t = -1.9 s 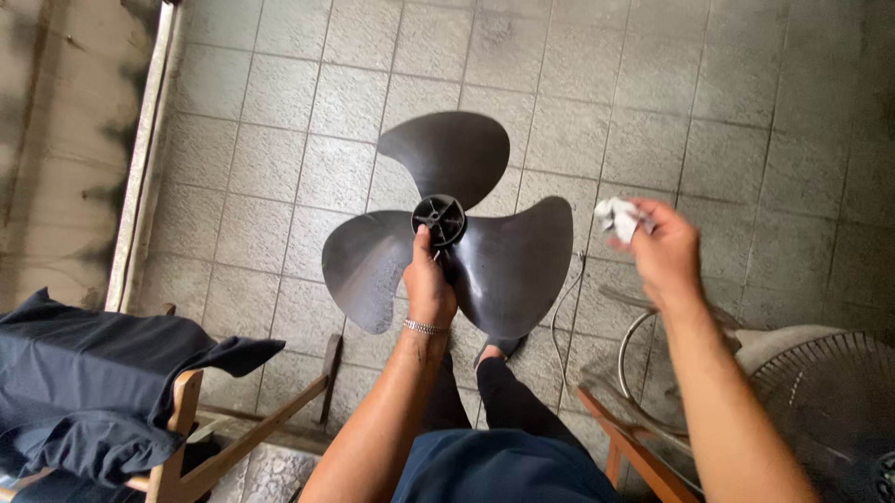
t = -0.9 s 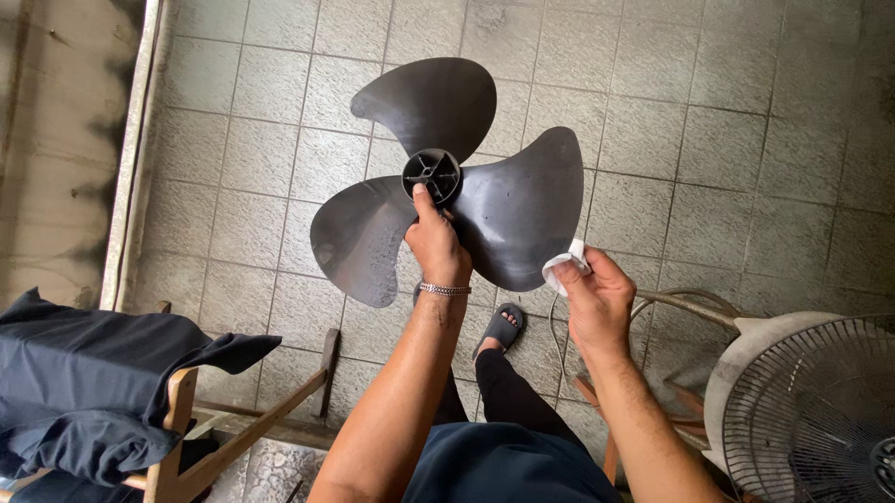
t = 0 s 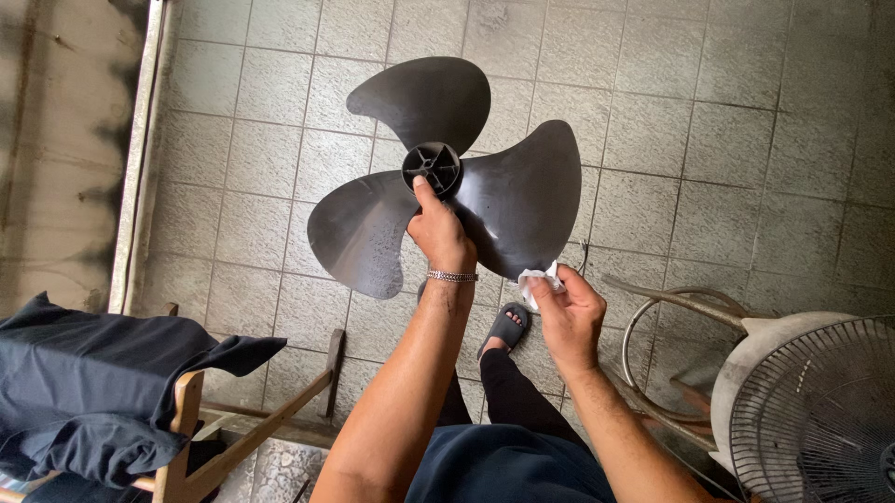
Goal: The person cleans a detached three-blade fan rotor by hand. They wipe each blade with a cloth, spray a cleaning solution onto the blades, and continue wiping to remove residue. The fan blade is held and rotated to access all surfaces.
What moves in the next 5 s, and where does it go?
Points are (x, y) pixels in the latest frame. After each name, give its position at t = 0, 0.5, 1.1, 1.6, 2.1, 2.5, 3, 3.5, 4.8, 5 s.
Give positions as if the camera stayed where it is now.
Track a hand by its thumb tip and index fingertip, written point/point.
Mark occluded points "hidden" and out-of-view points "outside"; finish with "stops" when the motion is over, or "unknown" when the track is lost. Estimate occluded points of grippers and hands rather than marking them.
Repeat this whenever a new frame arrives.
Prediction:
black three-blade fan rotor: (432, 170) (432, 164) (441, 182) (431, 185) (439, 178) (440, 154) (447, 141) (456, 147) (540, 225) (553, 241)
crumpled white wiping tissue: (540, 285) (528, 305) (531, 266) (611, 224) (589, 220) (570, 240) (598, 248) (626, 263) (627, 230) (679, 224)
left hand: (417, 181)/(448, 198) (420, 174)/(457, 191) (427, 190)/(459, 198) (416, 188)/(444, 196) (427, 183)/(455, 199) (428, 162)/(460, 177) (434, 156)/(478, 174) (433, 168)/(480, 187) (504, 224)/(520, 260) (518, 228)/(534, 252)
right hand: (535, 279)/(533, 270) (535, 307)/(534, 294) (534, 268)/(535, 250) (608, 223)/(608, 212) (595, 215)/(581, 204) (577, 236)/(568, 232) (600, 245)/(592, 238) (629, 265)/(629, 251) (628, 228)/(630, 212) (675, 225)/(677, 209)

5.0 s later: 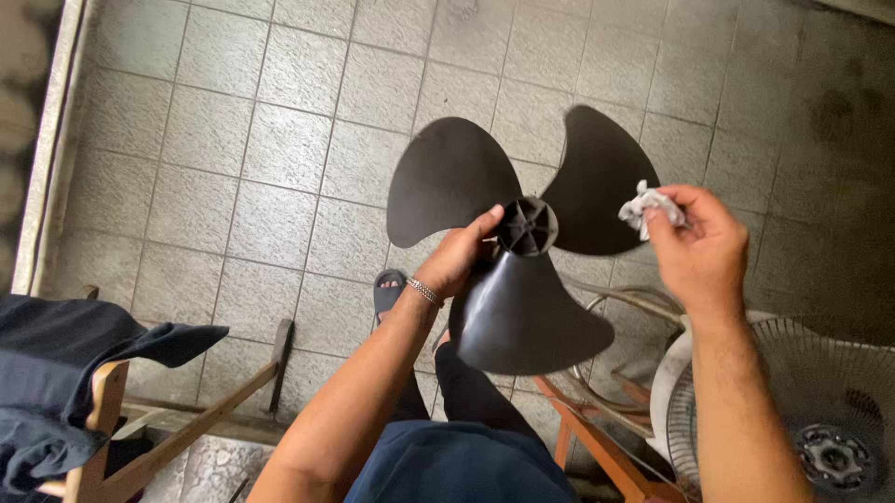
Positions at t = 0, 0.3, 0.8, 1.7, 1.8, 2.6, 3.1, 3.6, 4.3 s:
black three-blade fan rotor: (527, 226) (540, 240) (539, 256) (536, 231) (526, 232) (493, 251) (498, 248) (493, 258) (491, 267)
crumpled white wiping tissue: (649, 208) (575, 209) (614, 214) (571, 252) (561, 251) (569, 216) (592, 185) (529, 244) (641, 263)
left hand: (495, 211)/(508, 237) (519, 254)/(522, 248) (518, 258)/(514, 254) (513, 329)/(477, 281) (503, 294)/(455, 255) (478, 227)/(455, 255) (484, 226)/(462, 244) (482, 234)/(457, 255) (484, 244)/(464, 257)
right hand: (645, 209)/(648, 194) (575, 212)/(575, 194) (607, 216)/(600, 196) (555, 245)/(553, 252) (546, 244)/(544, 252) (568, 219)/(584, 195) (588, 195)/(590, 182) (549, 237)/(546, 237) (656, 273)/(652, 260)

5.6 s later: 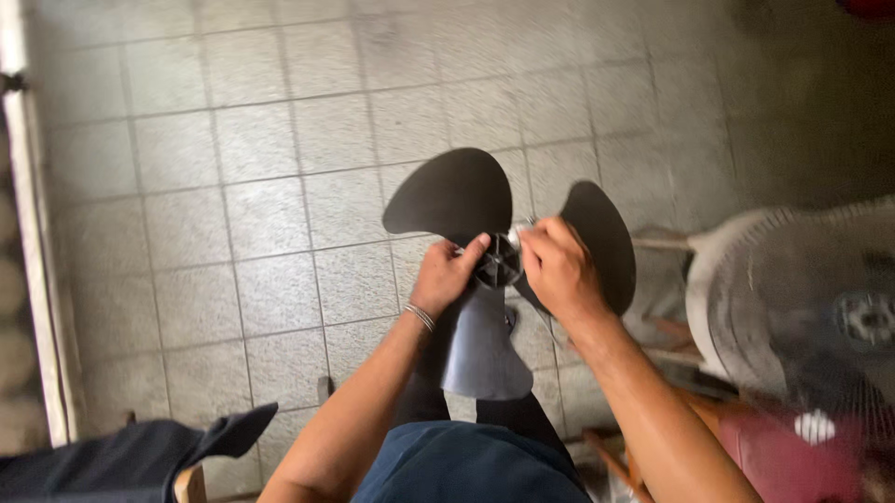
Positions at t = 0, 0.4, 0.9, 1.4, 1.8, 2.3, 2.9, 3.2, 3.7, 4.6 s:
black three-blade fan rotor: (496, 260) (463, 266) (444, 272) (440, 281) (425, 269) (420, 265) (405, 279) (375, 251) (389, 217) (381, 215)
crumpled white wiping tissue: (520, 233) (486, 211) (462, 214) (464, 228) (492, 162) (470, 160) (462, 195) (553, 216) (427, 210) (407, 294)
left hand: (485, 242)/(479, 248) (442, 258)/(446, 280) (426, 267)/(429, 285) (420, 270)/(411, 296) (404, 255)/(398, 282) (400, 250)/(391, 277) (379, 263)/(380, 285) (347, 239)/(350, 273) (363, 213)/(370, 246) (352, 209)/(357, 248)
right hand: (525, 245)/(524, 240) (492, 226)/(492, 224) (473, 219)/(469, 218) (478, 213)/(474, 212) (516, 153)/(509, 149) (486, 157)/(479, 154) (477, 194)/(469, 189) (567, 212)/(559, 211) (440, 204)/(438, 200) (431, 290)/(416, 284)

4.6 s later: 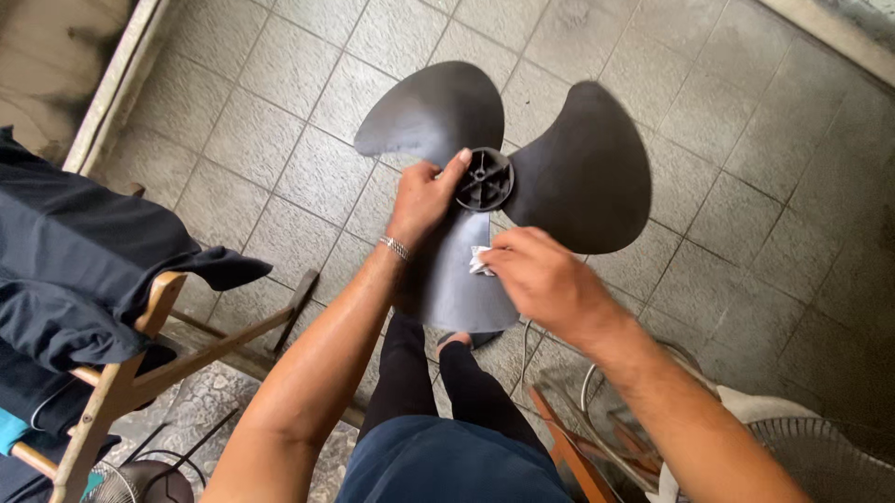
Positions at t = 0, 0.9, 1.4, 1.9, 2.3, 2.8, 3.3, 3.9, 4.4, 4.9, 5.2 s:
black three-blade fan rotor: (482, 179) (479, 166) (444, 152) (456, 194) (453, 212) (457, 215) (452, 190) (471, 199) (473, 197) (478, 189) (476, 189)
crumpled white wiping tissue: (481, 260) (534, 252) (624, 255) (607, 192) (578, 272) (594, 200) (640, 235) (634, 155) (641, 191) (648, 198) (636, 223)
left hand: (464, 156)/(439, 193) (465, 144)/(447, 175) (426, 131)/(410, 172) (438, 174)/(432, 209) (437, 191)/(428, 220) (443, 191)/(434, 219) (430, 172)/(435, 205) (450, 179)/(442, 214) (452, 178)/(443, 210) (457, 171)/(443, 205) (456, 170)/(445, 200)
right hand: (504, 271)/(495, 257) (556, 264)/(548, 251) (645, 262)/(642, 249) (629, 199)/(624, 187) (601, 284)/(590, 272) (618, 203)/(607, 196) (664, 242)/(658, 223) (638, 182)/(624, 163) (622, 201)/(631, 184) (628, 208)/(636, 192) (620, 215)/(623, 217)

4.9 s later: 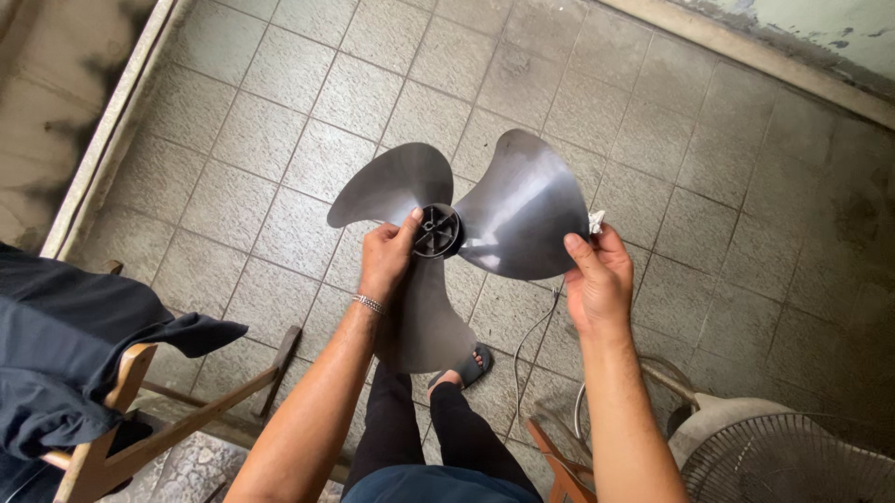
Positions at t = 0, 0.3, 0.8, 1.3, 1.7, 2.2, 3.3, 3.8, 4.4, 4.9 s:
black three-blade fan rotor: (436, 231) (435, 230) (442, 229) (480, 218) (610, 318) (671, 476) outside (661, 414) (623, 409) (485, 281)
crumpled white wiping tissue: (596, 222) (590, 246) (575, 199) (622, 358) outside outside outside outside hidden hidden
white spray bottle: hidden hidden hidden hidden outside outside outside outside outside (584, 474)
left hand: (417, 214)/(409, 246) (416, 213)/(411, 241) (424, 210)/(411, 246) (470, 198)/(447, 230) (625, 303)/(587, 305) (701, 466)/(673, 444) outside (674, 402)/(641, 403) (620, 388)/(583, 392) (471, 264)/(459, 281)
right hand: (572, 237)/(578, 220) (569, 242)/(573, 243) (598, 210)/(591, 191) (655, 388)/(650, 373) outside outside outside unknown

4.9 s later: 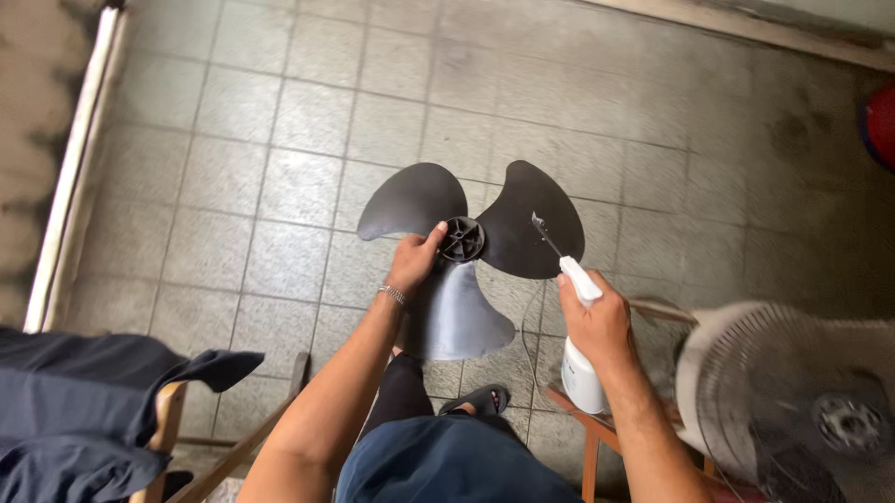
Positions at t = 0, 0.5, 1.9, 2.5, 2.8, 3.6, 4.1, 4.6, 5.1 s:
black three-blade fan rotor: (460, 239) (440, 217) (431, 213) (421, 214) (420, 216) (432, 215) (437, 211) (494, 201) (653, 311)
white spray bottle: (583, 349) (547, 264) (504, 256) (537, 264) (555, 262) (532, 254) (553, 292) outside outside
left hand: (443, 225)/(436, 247) (421, 205)/(417, 232) (408, 200)/(409, 227) (398, 205)/(399, 235) (400, 205)/(400, 236) (411, 200)/(409, 228) (418, 196)/(416, 220) (490, 175)/(476, 196) (671, 288)/(645, 297)
right hand: (561, 278)/(567, 273) (528, 211)/(539, 209) (473, 230)/(480, 221) (517, 230)/(526, 226) (538, 224)/(548, 222) (499, 212)/(507, 205) (522, 244)/(531, 234) (720, 479)/(741, 472) outside

